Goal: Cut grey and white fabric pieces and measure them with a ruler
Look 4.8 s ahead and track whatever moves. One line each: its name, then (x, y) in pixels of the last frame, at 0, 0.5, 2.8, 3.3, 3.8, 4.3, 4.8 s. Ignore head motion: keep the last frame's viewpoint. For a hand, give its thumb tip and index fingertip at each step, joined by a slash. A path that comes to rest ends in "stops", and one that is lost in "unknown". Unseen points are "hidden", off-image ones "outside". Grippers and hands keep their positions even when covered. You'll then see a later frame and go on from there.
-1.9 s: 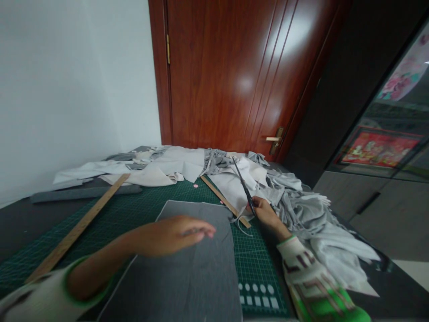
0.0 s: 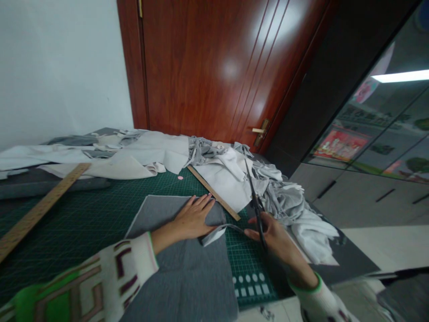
black tailor's scissors: (256, 204) (235, 208) hidden hidden hidden (238, 243) (237, 243)
thin grey fabric strip: (227, 227) (223, 229) (261, 237) stops
left hand: (222, 228)/(214, 201) (220, 230)/(213, 197) (210, 206)/(211, 196) stops

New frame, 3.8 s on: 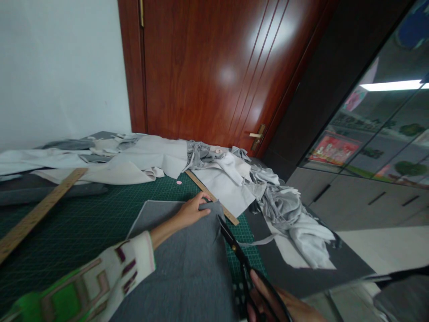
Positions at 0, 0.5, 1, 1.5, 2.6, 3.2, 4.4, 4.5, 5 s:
left hand: (209, 212)/(210, 201) (209, 212)/(209, 201) (209, 211)/(209, 200) (209, 212)/(210, 200) (214, 219)/(218, 206) (213, 220)/(217, 205) stops

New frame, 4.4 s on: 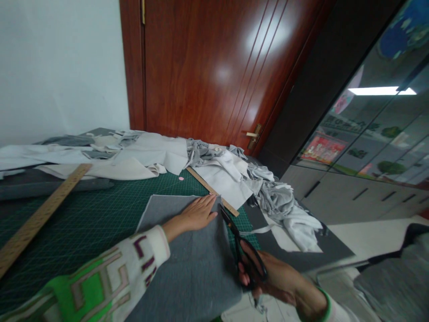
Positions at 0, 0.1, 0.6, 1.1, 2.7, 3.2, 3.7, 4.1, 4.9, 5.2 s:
black tailor's scissors: (237, 237) (237, 237) (234, 229) (234, 231) (234, 229) (232, 226) stops

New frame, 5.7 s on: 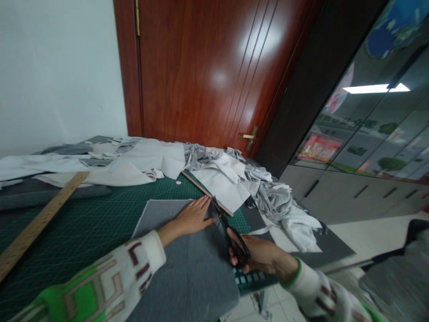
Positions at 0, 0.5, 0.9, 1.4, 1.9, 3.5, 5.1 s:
grey fabric panel: (182, 257) (182, 257) (182, 257) (182, 257) (182, 257) (173, 266) (188, 264)
black tailor's scissors: (227, 226) (227, 225) (227, 227) hidden hidden (232, 193) (244, 197)
left hand: (215, 219)/(210, 200) (215, 219)/(211, 200) (215, 219)/(211, 200) (216, 219)/(210, 199) (214, 219)/(209, 199) (189, 209)/(186, 213) (190, 188)/(182, 192)

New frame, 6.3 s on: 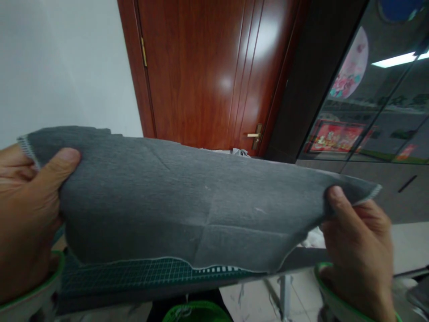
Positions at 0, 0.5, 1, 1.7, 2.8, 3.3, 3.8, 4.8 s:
grey fabric panel: hidden (192, 247) (179, 254) (174, 252) (175, 249) (166, 245) (156, 244) (156, 244)

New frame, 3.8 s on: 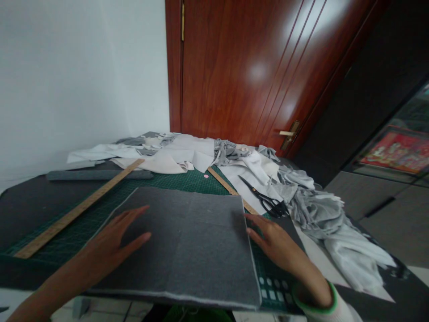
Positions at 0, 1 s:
black tailor's scissors: (264, 199) (277, 198)
left hand: (145, 231)/(145, 208) (161, 279)/(173, 231)
right hand: (249, 229)/(242, 216) (274, 200)/(278, 208)

